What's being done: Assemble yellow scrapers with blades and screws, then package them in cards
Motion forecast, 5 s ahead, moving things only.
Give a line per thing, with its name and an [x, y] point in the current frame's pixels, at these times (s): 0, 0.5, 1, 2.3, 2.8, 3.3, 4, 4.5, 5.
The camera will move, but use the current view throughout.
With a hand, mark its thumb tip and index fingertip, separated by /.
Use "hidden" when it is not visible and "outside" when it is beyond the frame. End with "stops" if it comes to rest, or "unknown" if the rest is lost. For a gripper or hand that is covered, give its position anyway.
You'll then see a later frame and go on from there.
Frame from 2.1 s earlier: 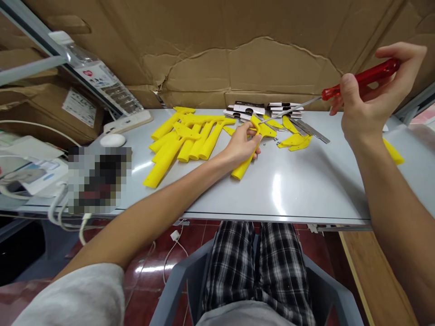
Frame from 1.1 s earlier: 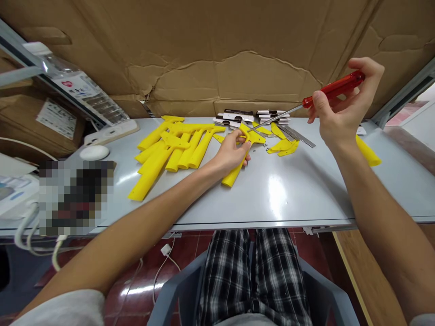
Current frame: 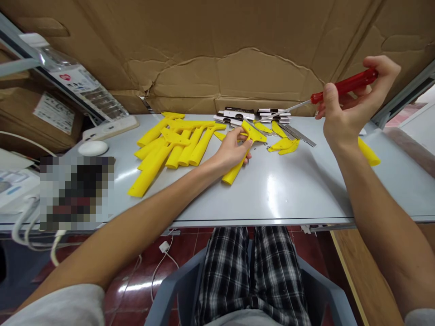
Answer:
red-handled screwdriver: [316, 98] [316, 100] [315, 101] [311, 104] [310, 106] [309, 103] [308, 98] [310, 102] [310, 105]
right hand: [325, 92]/[361, 65] [328, 96]/[357, 68] [327, 97]/[356, 69] [342, 85]/[345, 78] [331, 87]/[344, 64] [316, 97]/[355, 51] [320, 97]/[357, 47] [327, 97]/[349, 65] [327, 99]/[349, 65]

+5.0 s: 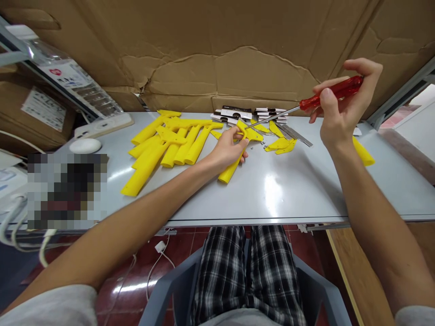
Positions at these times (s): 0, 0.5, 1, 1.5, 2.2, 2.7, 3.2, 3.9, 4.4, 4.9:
red-handled screwdriver: [306, 105] [307, 102] [307, 100] [304, 101] [302, 104] [300, 107] [298, 105] [299, 105] [300, 105] [322, 95]
right hand: [322, 99]/[344, 66] [314, 96]/[340, 71] [321, 91]/[345, 69] [316, 97]/[344, 62] [315, 94]/[333, 83] [317, 93]/[328, 82] [311, 101]/[333, 72] [308, 116]/[332, 69] [305, 107]/[326, 77] [348, 82]/[351, 94]

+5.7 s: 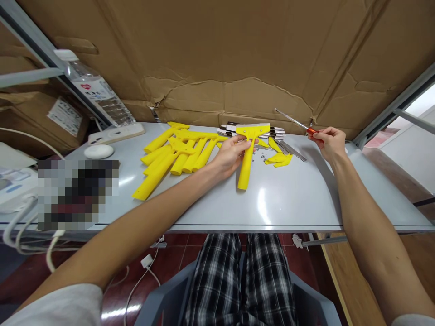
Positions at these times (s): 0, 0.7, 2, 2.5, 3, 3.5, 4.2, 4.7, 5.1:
red-handled screwdriver: [306, 128] [306, 144] [308, 149] stops
yellow scraper with blade: [248, 156] [251, 160] [249, 154] [274, 133] [288, 135] [282, 138] [267, 142] [273, 139] [275, 134]
black and white packaging card: hidden hidden hidden hidden [245, 131] [259, 149] [249, 149] [253, 152] [250, 148]
left hand: [252, 142]/[247, 139] [255, 147]/[251, 143] [250, 143]/[234, 125] [248, 142]/[243, 136] [256, 131]/[259, 122] [242, 147]/[249, 142] [232, 140]/[238, 140] [249, 155]/[244, 141] [248, 151]/[238, 146]
right hand: [312, 135]/[321, 136] [311, 145]/[309, 143] [242, 150]/[243, 149] [271, 128]/[275, 131] [287, 126]/[290, 130] [280, 127]/[280, 131] [261, 135]/[262, 137] [270, 129]/[270, 133] [275, 128]/[275, 130]

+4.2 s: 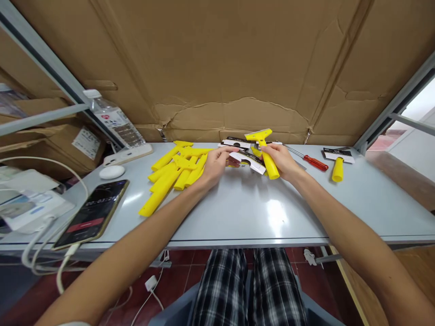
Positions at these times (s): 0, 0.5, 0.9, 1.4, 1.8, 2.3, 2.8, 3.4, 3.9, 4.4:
yellow scraper with blade: [265, 154] [271, 150] [273, 145] [269, 147] [268, 149] [274, 142] [276, 138] [275, 142] [268, 145] [263, 148]
black and white packaging card: [248, 161] [252, 164] [249, 160] [246, 157] [247, 158] [248, 157] [253, 152] [249, 153] [255, 160] [250, 163]
left hand: [231, 154]/[237, 153] [248, 167]/[244, 154] [247, 164]/[238, 159] [235, 152]/[237, 156] [245, 162]/[242, 160] [240, 170]/[246, 163] [245, 165]/[247, 152] [249, 160]/[247, 150] [247, 158]/[239, 154] [253, 174]/[242, 146]
right hand: [259, 147]/[261, 149] [267, 141]/[268, 145] [272, 140]/[272, 141] [268, 140]/[268, 143] [267, 141]/[267, 144] [274, 134]/[276, 139] [270, 134]/[277, 137] [270, 135]/[278, 140] [261, 140]/[267, 145] [254, 148]/[259, 148]

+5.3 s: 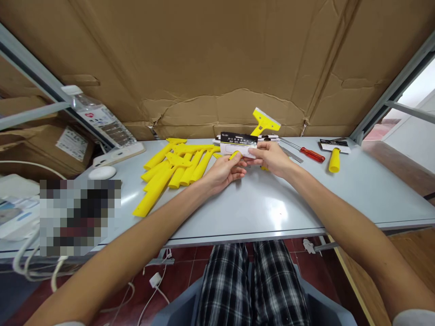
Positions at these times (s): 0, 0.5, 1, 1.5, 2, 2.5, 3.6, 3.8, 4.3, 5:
yellow scraper with blade: [254, 135] [248, 145] [248, 161] [245, 167] [248, 175] [242, 176] [251, 195] [251, 195] [252, 197] [306, 193]
black and white packaging card: [239, 145] [238, 147] [245, 145] [240, 146] [245, 147] [237, 148] [248, 170] [248, 170] [246, 170] [288, 162]
left hand: [243, 153]/[245, 158] [248, 158]/[249, 165] [262, 181]/[254, 190] [252, 159]/[249, 169] [258, 172]/[247, 180] [234, 150]/[229, 143] [240, 158]/[239, 160] [235, 157]/[234, 163] [230, 157]/[231, 161] [231, 160]/[231, 163]
right hand: [244, 149]/[251, 152] [250, 144]/[256, 148] [256, 143]/[262, 146] [253, 146]/[260, 148] [256, 147]/[262, 142] [244, 155]/[251, 143] [255, 149]/[257, 153] [256, 155]/[257, 158] [243, 181]/[251, 178] [294, 173]/[291, 165]

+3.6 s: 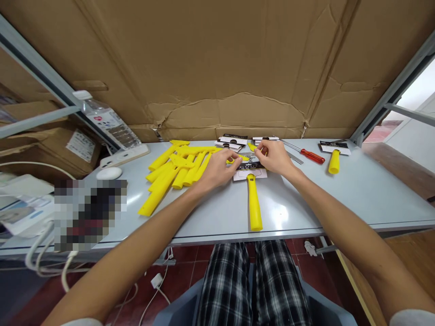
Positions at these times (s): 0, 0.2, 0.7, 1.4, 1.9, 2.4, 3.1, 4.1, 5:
yellow scraper with blade: [253, 195] [253, 195] [253, 197] [306, 193] [327, 155] [337, 160] hidden [334, 156] [334, 156]
black and white packaging card: [249, 171] [249, 171] [247, 171] [288, 163] [318, 142] [319, 144] hidden [324, 142] [324, 142]
yellow scraper in card sleeve: [334, 158] [334, 158] [334, 158] [334, 158] [334, 158] [355, 166] hidden [346, 159] [346, 159]
left hand: [241, 159]/[241, 161] [236, 158]/[235, 164] [231, 158]/[232, 162] [233, 161]/[233, 163] [232, 162]/[234, 164] [232, 162]/[234, 165] [234, 163]/[235, 165] [232, 162]/[234, 165] [211, 160]/[208, 155]
right hand: [256, 150]/[257, 154] [257, 156]/[258, 159] [244, 181]/[252, 179] [294, 173]/[291, 165] [322, 147]/[326, 143] [325, 150]/[324, 145] unknown

